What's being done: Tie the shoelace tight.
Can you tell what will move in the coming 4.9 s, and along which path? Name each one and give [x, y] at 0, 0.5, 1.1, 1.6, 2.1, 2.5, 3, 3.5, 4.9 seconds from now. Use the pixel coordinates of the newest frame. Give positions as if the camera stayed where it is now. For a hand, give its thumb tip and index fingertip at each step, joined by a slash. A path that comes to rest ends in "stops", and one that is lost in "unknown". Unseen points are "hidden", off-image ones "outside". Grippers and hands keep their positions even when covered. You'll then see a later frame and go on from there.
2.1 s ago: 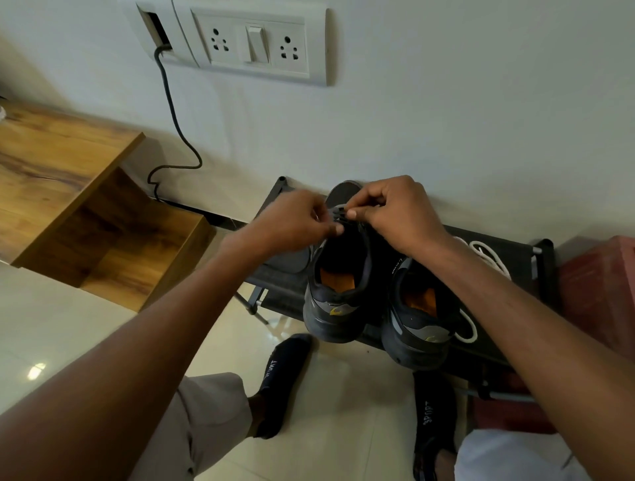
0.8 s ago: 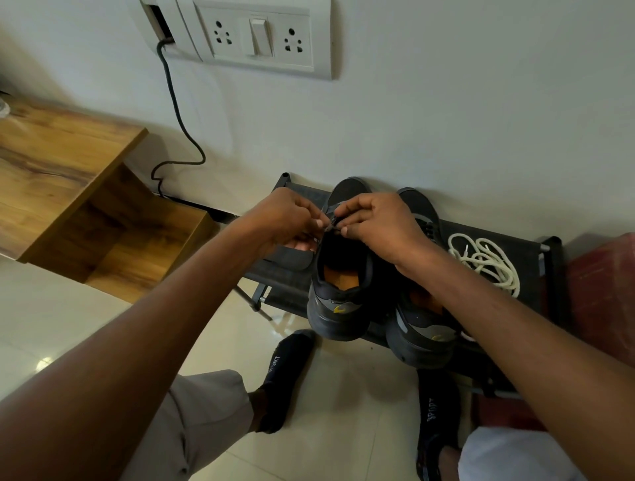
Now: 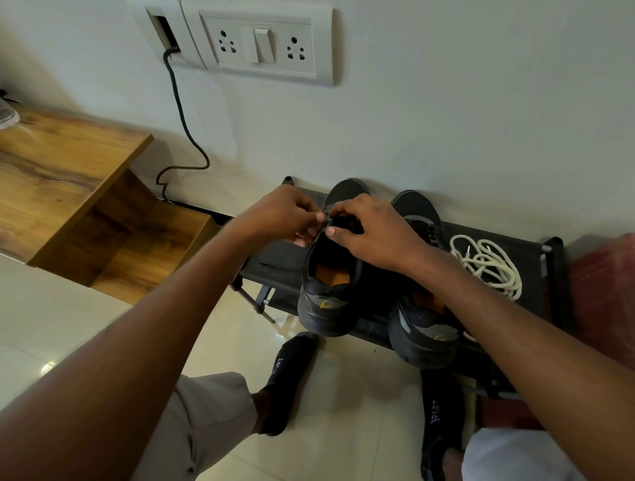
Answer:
black shoelace: [327, 219] [312, 187] [313, 171] [321, 198] [295, 233] [310, 205] [283, 180] [302, 199] [305, 227]
left hand: [325, 217]/[321, 227] [291, 136]/[295, 161] [323, 160]/[331, 175] [324, 206]/[322, 209] [272, 241]/[262, 246] [299, 174]/[300, 227] [288, 128]/[297, 130] [285, 206]/[279, 208] [303, 235]/[298, 229]
right hand: [324, 231]/[327, 216] [351, 252]/[332, 218] [332, 137]/[328, 134] [323, 172]/[320, 173] [316, 223]/[318, 225] [312, 180]/[315, 185] [362, 162]/[350, 168] [367, 159]/[366, 150] [313, 233]/[319, 239]

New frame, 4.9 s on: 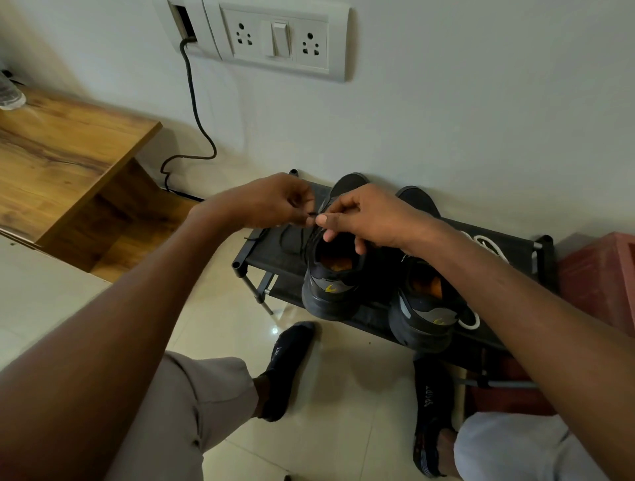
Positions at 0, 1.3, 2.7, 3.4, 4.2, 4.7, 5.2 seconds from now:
black shoelace: [314, 215] [351, 210] [364, 213] [385, 185] [379, 140] [358, 111] [355, 175]
left hand: [310, 223]/[306, 217] [342, 207]/[342, 209] [360, 222]/[358, 223] [375, 193]/[377, 187] [389, 135]/[397, 146] [342, 143]/[341, 155] [354, 158]/[343, 165]
right hand: [321, 220]/[326, 227] [351, 230]/[367, 221] [375, 219]/[371, 221] [403, 161]/[404, 175] [412, 151]/[397, 118] [401, 162]/[398, 187] [374, 190]/[372, 188]

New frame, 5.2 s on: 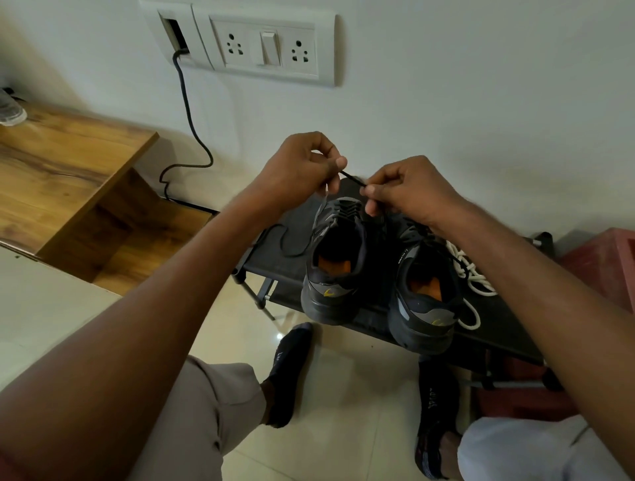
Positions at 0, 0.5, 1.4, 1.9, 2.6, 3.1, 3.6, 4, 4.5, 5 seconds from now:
black shoelace: [347, 178] [347, 192] [334, 206] [331, 212] [331, 214] [332, 215] [333, 214] [333, 210] [330, 214] [331, 216]
left hand: [345, 161]/[335, 169] [342, 174]/[332, 192] [328, 225]/[323, 224] stops
right hand: [367, 192]/[365, 191] [349, 186]/[347, 191] [348, 200]/[341, 193] [332, 218]/[331, 214] [333, 218]/[336, 227] [335, 224]/[338, 231] [331, 222]/[336, 225] [345, 213]/[342, 202] [331, 223]/[332, 222] [335, 224]/[340, 225]

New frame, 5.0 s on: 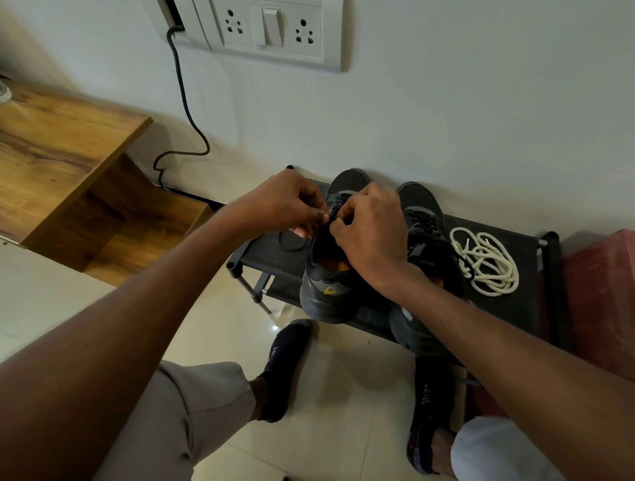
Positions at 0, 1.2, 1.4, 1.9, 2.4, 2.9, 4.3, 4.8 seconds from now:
black shoelace: [333, 210] [332, 213] [332, 214] [321, 202] [326, 184] [323, 162] [328, 176] [324, 177]
left hand: [326, 217]/[324, 218] [317, 225]/[318, 220] [320, 223]/[321, 220] [305, 178]/[309, 176] [320, 161]/[327, 157] [317, 126]/[328, 145] [305, 136]/[324, 195] [329, 115]/[338, 130]
right hand: [337, 218]/[342, 220] [333, 222]/[337, 223] [335, 223]/[335, 220] [345, 252]/[340, 205] [326, 156]/[331, 157] [326, 185]/[323, 184] [330, 133]/[325, 133] [370, 174]/[362, 155]

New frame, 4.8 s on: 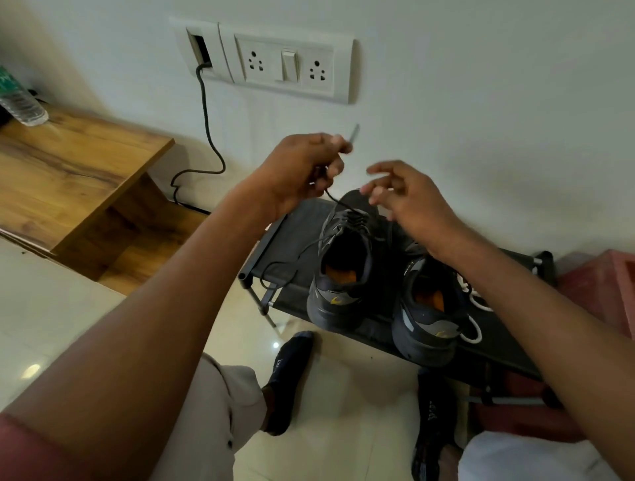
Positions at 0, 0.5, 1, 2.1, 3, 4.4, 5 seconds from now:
black shoelace: [332, 196] [344, 202] [338, 217] [368, 235] [390, 173] [353, 223] [356, 223]
left hand: [338, 142]/[345, 156] [343, 191]/[342, 195] [351, 203]/[352, 208] [361, 237]/[361, 244] [350, 155]/[368, 138] [331, 218]/[319, 230] [340, 214]/[346, 218]
right hand: [373, 194]/[366, 177] [363, 186]/[357, 184] [355, 240]/[352, 231] [377, 243]/[375, 243] [400, 174]/[392, 174] [377, 233]/[373, 228] [372, 217]/[365, 217]

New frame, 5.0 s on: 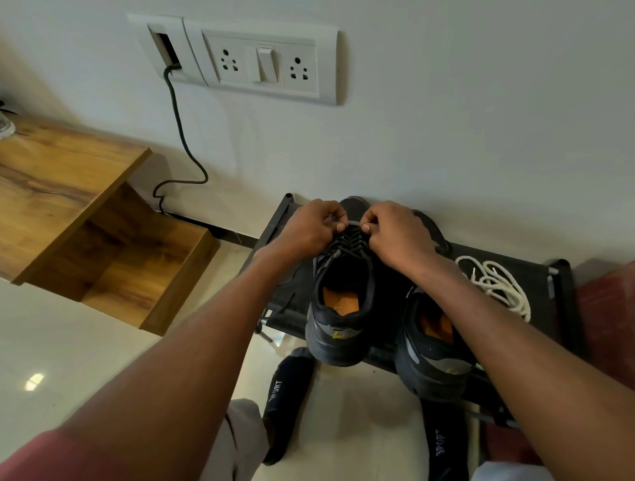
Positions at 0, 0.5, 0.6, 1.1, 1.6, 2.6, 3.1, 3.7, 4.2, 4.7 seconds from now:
left hand: [333, 227]/[340, 232] [330, 236]/[336, 233] [334, 236]/[338, 233] [335, 230]/[342, 232] [332, 243]/[338, 237] [334, 244]/[337, 240] [342, 234]/[345, 239] [330, 244]/[331, 241] [338, 241]/[343, 241] [329, 248]/[332, 242]
right hand: [369, 229]/[361, 230] [367, 234]/[360, 230] [364, 234]/[356, 231] [373, 230]/[363, 225] [363, 241]/[359, 239] [362, 245]/[359, 243] [367, 244]/[364, 241] [368, 239]/[368, 235] [364, 250]/[363, 248] [367, 253]/[362, 248]

